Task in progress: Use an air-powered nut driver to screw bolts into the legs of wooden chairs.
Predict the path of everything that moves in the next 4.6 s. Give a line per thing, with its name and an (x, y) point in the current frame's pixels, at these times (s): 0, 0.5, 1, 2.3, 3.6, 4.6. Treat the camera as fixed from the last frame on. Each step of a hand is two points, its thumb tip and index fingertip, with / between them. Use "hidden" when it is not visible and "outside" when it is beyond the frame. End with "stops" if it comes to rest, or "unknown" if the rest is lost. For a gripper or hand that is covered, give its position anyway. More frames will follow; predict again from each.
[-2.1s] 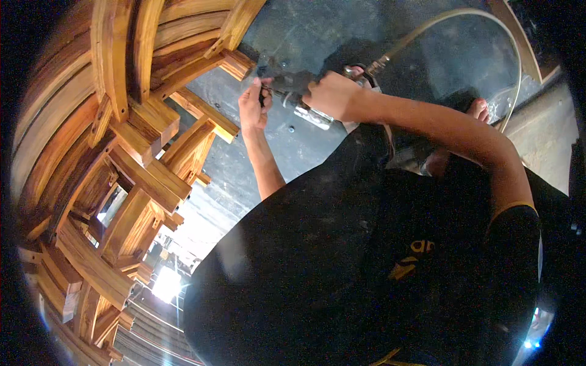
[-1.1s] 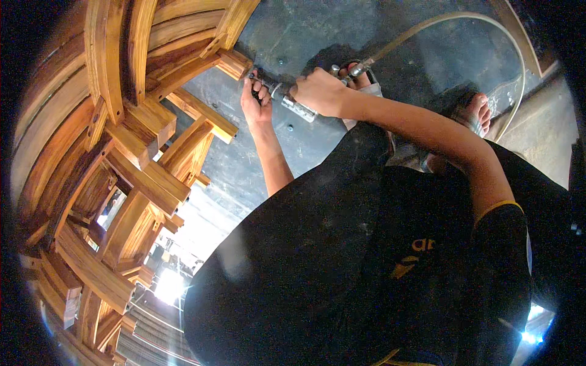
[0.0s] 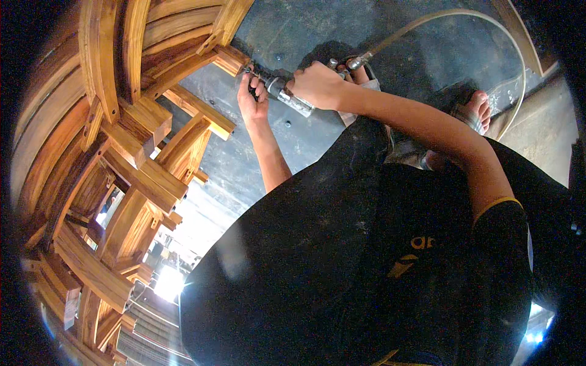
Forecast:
handful of black bolts: (254, 91) (306, 142) (318, 131) (252, 88) (248, 89) hidden
left hand: (244, 75)/(250, 68) (309, 125)/(318, 126) (315, 111)/(318, 116) (251, 78)/(243, 73) (250, 79)/(246, 74) (322, 109)/(328, 110)
right hand: (302, 92)/(301, 88) (306, 92)/(301, 87) (305, 92)/(301, 87) (306, 93)/(299, 87) (306, 93)/(299, 88) (320, 89)/(306, 82)

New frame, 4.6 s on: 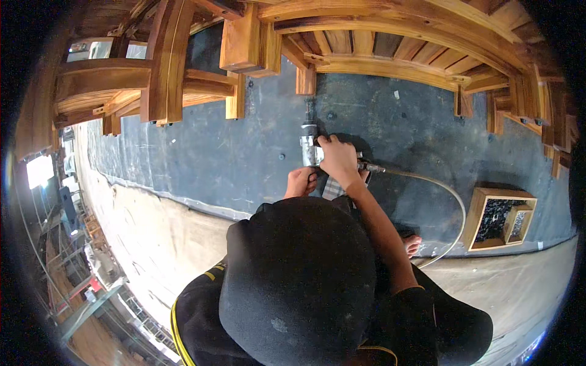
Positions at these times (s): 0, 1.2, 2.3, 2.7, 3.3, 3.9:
silver air-powered nut driver: (311, 146) (309, 145) (307, 142) (307, 142) (305, 142) (338, 130)
left hand: (312, 168)/(315, 173) (308, 165)/(312, 170) (306, 162)/(308, 167) (305, 162)/(309, 166) (305, 162)/(309, 167) (266, 150)/(272, 161)
right hand: (327, 157)/(324, 143) (324, 155)/(323, 142) (323, 152)/(321, 139) (322, 152)/(321, 139) (320, 153)/(319, 139) (356, 150)/(355, 127)

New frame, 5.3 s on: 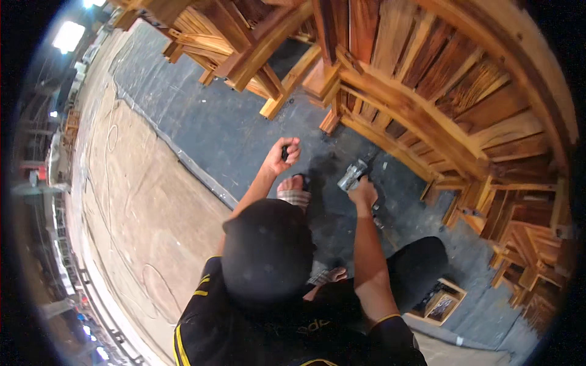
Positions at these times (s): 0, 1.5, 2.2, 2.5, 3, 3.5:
silver air-powered nut driver: (353, 176) (338, 196) (339, 177) (319, 179) (314, 180) (310, 182)
handful of black bolts: hidden (303, 172) (293, 151) (295, 146) (293, 141) (300, 139)
left hand: (291, 142)/(294, 145) (317, 168)/(320, 172) (304, 139)/(315, 150) (306, 134)/(313, 144) (301, 130)/(308, 135) (307, 129)/(322, 133)
right hand: (353, 190)/(362, 182) (327, 211)/(343, 206) (319, 178)/(327, 178) (300, 182)/(308, 177) (294, 186)/(304, 178) (290, 189)/(300, 182)

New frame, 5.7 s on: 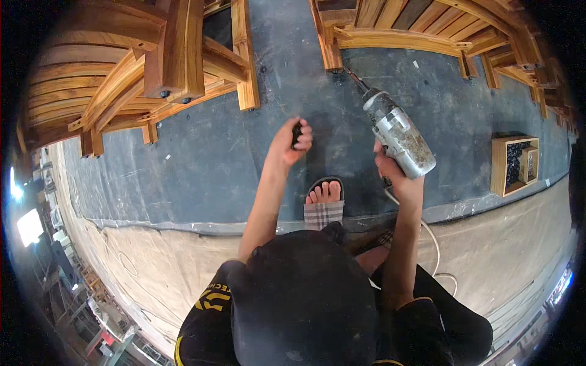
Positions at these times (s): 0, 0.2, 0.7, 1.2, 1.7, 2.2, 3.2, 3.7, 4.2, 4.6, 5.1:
silver air-powered nut driver: (399, 134) (396, 132) (386, 134) (382, 139) (380, 142) (385, 143) (376, 148) stops
handful of black bolts: (297, 135) (298, 129) (301, 113) (304, 94) (326, 86) (321, 100) (295, 91) (292, 87) (300, 89) stops
left hand: (299, 114)/(304, 119) (285, 76)/(290, 87) (296, 68)/(287, 73) (314, 69)/(325, 76) (330, 53)/(346, 62) (320, 63)/(345, 65) (296, 64)/(310, 58) (293, 60)/(310, 57) (300, 65)/(315, 66) (297, 58)/(311, 65) (301, 51)/(313, 66)
right hand: (378, 158)/(382, 142) (375, 157)/(378, 139) (371, 157)/(375, 145) (365, 160)/(371, 147) (366, 161)/(374, 137) (367, 153)/(373, 145) (359, 166)/(363, 150) (358, 166)/(363, 141) stops

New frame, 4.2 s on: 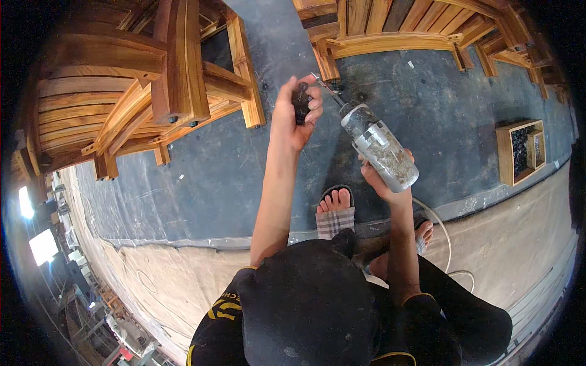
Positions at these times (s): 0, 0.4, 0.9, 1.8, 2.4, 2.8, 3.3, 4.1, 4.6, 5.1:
silver air-powered nut driver: (378, 147) (374, 148) (374, 149) (379, 143) (360, 134) (361, 131) (363, 130) (363, 128) (359, 124) (361, 133)
handful of black bolts: (300, 102) (301, 101) (299, 99) (317, 90) hidden hidden hidden (324, 156) (318, 147) (316, 139)
left hand: (298, 79)/(313, 79) (294, 74)/(309, 78) (296, 66)/(309, 80) (335, 50)/(348, 64) (331, 44)/(346, 50) (329, 42)/(344, 48) (329, 43)/(344, 45) (323, 134)/(337, 136) (324, 121)/(335, 125) (320, 117)/(331, 123)
right hand: (365, 170)/(367, 149) (362, 170)/(364, 148) (363, 170)/(363, 147) (363, 154)/(370, 137) (353, 137)/(363, 127) (353, 135)/(363, 124) (353, 138)/(363, 124) (350, 138)/(361, 119) (349, 131)/(357, 115) unknown

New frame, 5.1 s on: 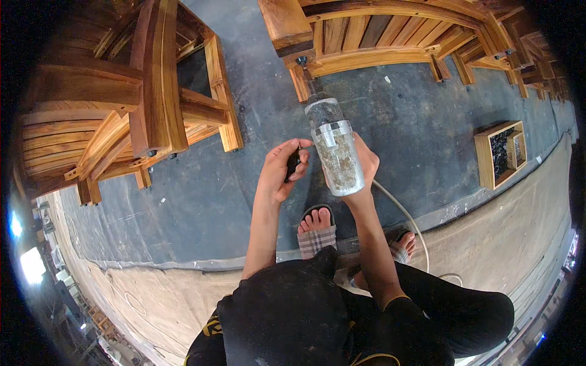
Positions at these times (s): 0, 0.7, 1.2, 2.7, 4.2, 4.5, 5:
silver air-powered nut driver: (337, 157) (339, 169) (345, 171) (342, 181) (343, 153) stops
handful of black bolts: (293, 163) (282, 114) (288, 117) (271, 115) (281, 100) (281, 99) (289, 154)
left hand: (296, 140)/(308, 146) (286, 68)/(302, 80) (296, 71)/(315, 84) (265, 77)/(285, 88) (297, 55)/(319, 59) (298, 55)/(319, 59) (295, 131)/(310, 131)

